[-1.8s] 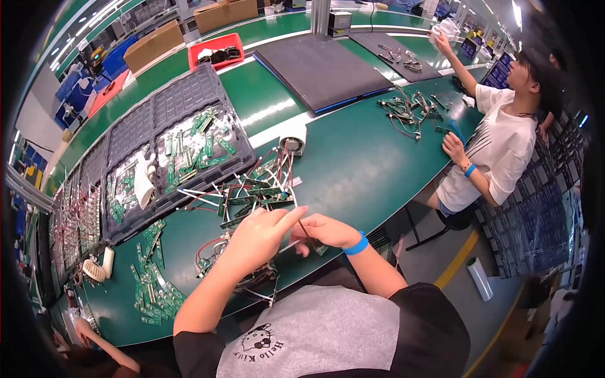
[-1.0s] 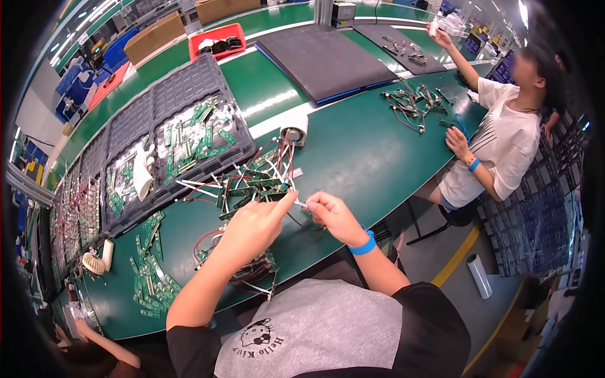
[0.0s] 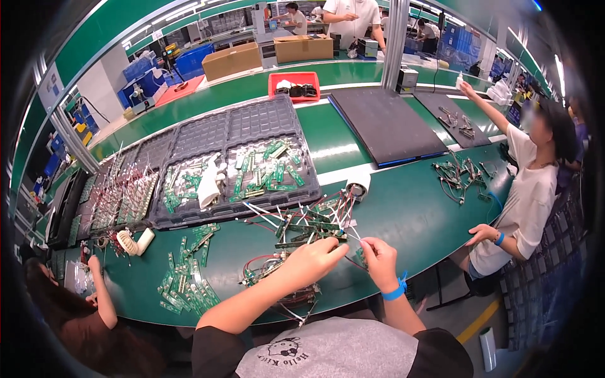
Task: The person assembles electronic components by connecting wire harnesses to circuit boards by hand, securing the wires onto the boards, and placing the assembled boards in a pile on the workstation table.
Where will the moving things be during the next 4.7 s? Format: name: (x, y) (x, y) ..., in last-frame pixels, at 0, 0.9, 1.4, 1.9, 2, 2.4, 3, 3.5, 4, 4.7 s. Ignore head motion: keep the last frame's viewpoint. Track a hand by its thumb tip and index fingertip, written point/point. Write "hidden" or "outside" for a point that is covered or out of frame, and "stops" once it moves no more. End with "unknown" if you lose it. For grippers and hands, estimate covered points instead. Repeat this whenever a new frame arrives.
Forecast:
narrow green circuit board: (338, 245) (332, 251) (335, 256) (334, 255) (335, 255) (321, 265) (282, 271) hidden hidden hidden
green circuit board with red wire and ribbon cable: (362, 258) (365, 290) (363, 284) (361, 284) (361, 284) (354, 291) (320, 279) hidden hidden hidden
narrow green circuit board: hidden hidden hidden hidden hidden hidden hidden hidden (206, 282) (233, 266)
green circuit board with red wire and ribbon cable: hidden hidden hidden hidden hidden hidden hidden hidden (324, 219) (362, 240)
left hand: (332, 260)/(343, 247) (329, 249)/(330, 242) (328, 252)/(331, 245) (328, 252)/(331, 245) (330, 254)/(331, 246) (318, 265)/(317, 259) (269, 276)/(266, 266) (207, 278)/(200, 282) (210, 283)/(204, 288) (230, 251)/(224, 254)
right hand: (364, 243)/(363, 242) (359, 253)/(355, 258) (353, 258)/(350, 263) (352, 258)/(350, 263) (352, 258)/(349, 263) (339, 271)/(338, 273) (305, 212)/(307, 208) (283, 211)/(280, 207) (317, 200)/(312, 191) (374, 231)/(379, 227)

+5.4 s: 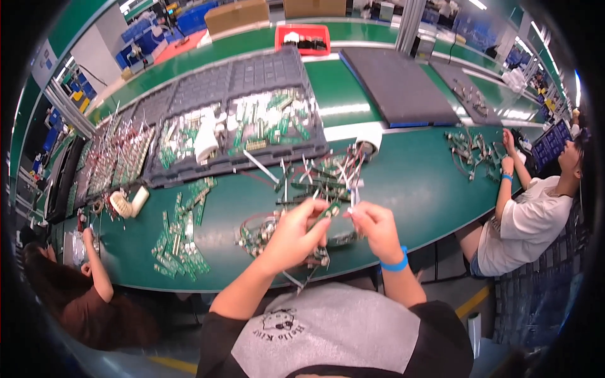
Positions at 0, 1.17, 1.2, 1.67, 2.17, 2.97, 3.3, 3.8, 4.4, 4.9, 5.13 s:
green circuit board with red wire and ribbon cable: (344, 239) (341, 238) (341, 238) (338, 240) (342, 237) (356, 245) (357, 244) (355, 240) (354, 238) (354, 245) (354, 245)
left hand: (329, 223)/(331, 210) (328, 230)/(334, 208) (327, 229)/(334, 208) (323, 225)/(326, 208) (325, 222)/(323, 210) (329, 219)/(338, 200) (328, 220)/(334, 202) (327, 226)/(334, 207) (323, 220)/(322, 204) (316, 219)/(318, 207) (316, 218)/(317, 208)
right hand: (356, 209)/(346, 214) (340, 218)/(338, 220) (339, 218)/(337, 220) (335, 219)/(331, 219) (338, 220)/(334, 220) (353, 231)/(346, 227) (353, 229)/(347, 223) (357, 217)/(358, 213) (353, 216)/(351, 215) (350, 229)/(350, 230) (349, 228)/(350, 231)

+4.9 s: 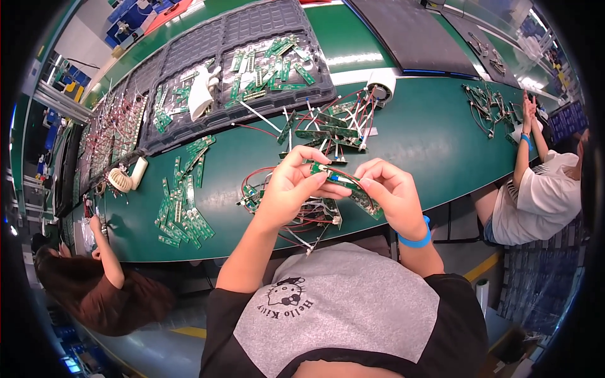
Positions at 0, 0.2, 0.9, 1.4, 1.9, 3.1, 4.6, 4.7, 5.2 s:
narrow green circuit board: hidden hidden hidden hidden hidden hidden (194, 221) (210, 213) (310, 186)
green circuit board with red wire and ribbon cable: hidden hidden hidden hidden hidden hidden (382, 201) (380, 180) (353, 205)
right hand: (363, 184)/(363, 186) (362, 183)/(362, 186) (360, 184)/(362, 186) (361, 184)/(363, 186) (356, 187)/(359, 188) (341, 118)/(343, 114) (385, 177)/(378, 171) (383, 171)/(379, 170) (348, 177)/(337, 171)

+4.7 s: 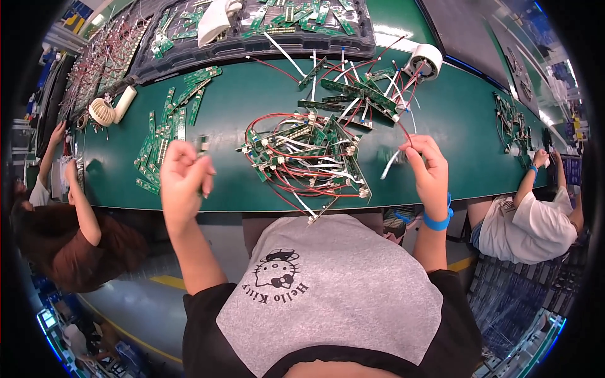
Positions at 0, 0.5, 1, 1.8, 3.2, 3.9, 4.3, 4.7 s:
narrow green circuit board: (202, 161) (343, 148) (357, 144) (345, 149) (338, 167) (347, 161) stops
green circuit board with red wire and ribbon cable: (405, 159) (383, 182) (358, 177) (355, 182) (387, 206) (390, 201) stops
left hand: (205, 155)/(195, 157) (343, 158)/(347, 137) (350, 162)/(356, 132) (339, 163)/(342, 145) (313, 168)/(313, 148) (334, 159)/(336, 147) stops
right hand: (411, 150)/(405, 147) (385, 149)/(373, 138) (366, 156)/(364, 154) (353, 156)/(353, 162) (381, 172)/(373, 167) (381, 173)/(376, 172) stops

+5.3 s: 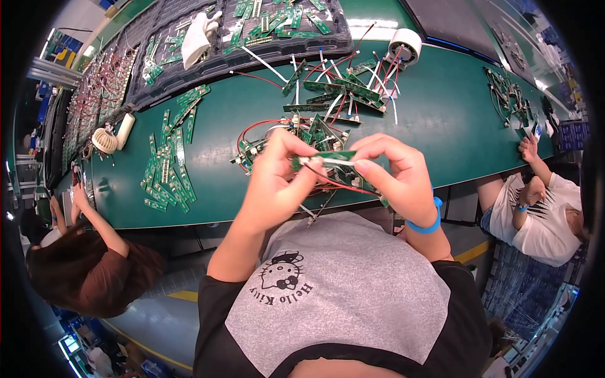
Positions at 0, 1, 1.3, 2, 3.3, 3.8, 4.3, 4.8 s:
narrow green circuit board: hidden hidden (180, 126) (248, 154) (336, 166) (310, 172) (311, 185) (329, 200)
green circuit board with red wire and ribbon cable: hidden (372, 61) (424, 129) (361, 174) (347, 179) (384, 178) (389, 138) (366, 136)
left hand: (314, 160)/(305, 152) (190, 135)/(180, 137) (186, 127)/(176, 130) (258, 162)/(243, 140) (329, 186)/(336, 150) (309, 151)/(329, 152) (313, 166)/(331, 162) (324, 199)/(332, 182)
right hand: (361, 166)/(361, 159) (404, 27)/(395, 16) (431, 63)/(427, 46) (365, 152)/(355, 145) (345, 168)/(353, 175) (382, 172)/(368, 164) (363, 165)/(354, 153) (366, 182)/(357, 178)

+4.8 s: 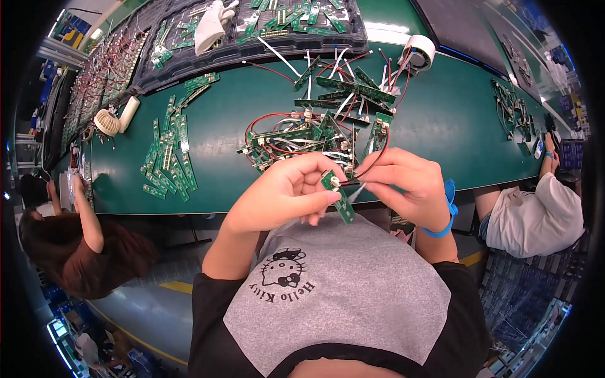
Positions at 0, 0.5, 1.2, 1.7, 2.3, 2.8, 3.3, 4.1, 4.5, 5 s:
narrow green circuit board: (337, 197) (343, 174) (344, 174) (334, 180) (267, 141) hidden hidden hidden hidden hidden
green circuit board with red wire and ribbon cable: (378, 135) (378, 131) (377, 127) (374, 132) (349, 135) hidden hidden hidden hidden hidden
narrow green circuit board: hidden hidden hidden hidden hidden hidden (186, 95) (323, 137) (348, 154) (357, 144)
green circuit board with red wire and ribbon cable: hidden hidden hidden hidden hidden (390, 96) (426, 163) (375, 124) stops
left hand: (333, 195)/(341, 179) (333, 180)/(337, 165) (334, 180)/(340, 161) (333, 180)/(326, 166) (259, 149)/(250, 135) (188, 108)/(182, 103) (191, 93)/(187, 93) (331, 156)/(318, 125) (346, 169)/(354, 142) (340, 165)/(353, 137)
right hand: (375, 181)/(367, 177) (369, 179)/(374, 178) (369, 175)/(373, 175) (359, 182)/(364, 179) (394, 71)/(403, 79) (392, 74)/(396, 81) (444, 121)/(421, 112) (368, 163)/(357, 153) (367, 166)/(359, 155) (365, 161)/(365, 154)

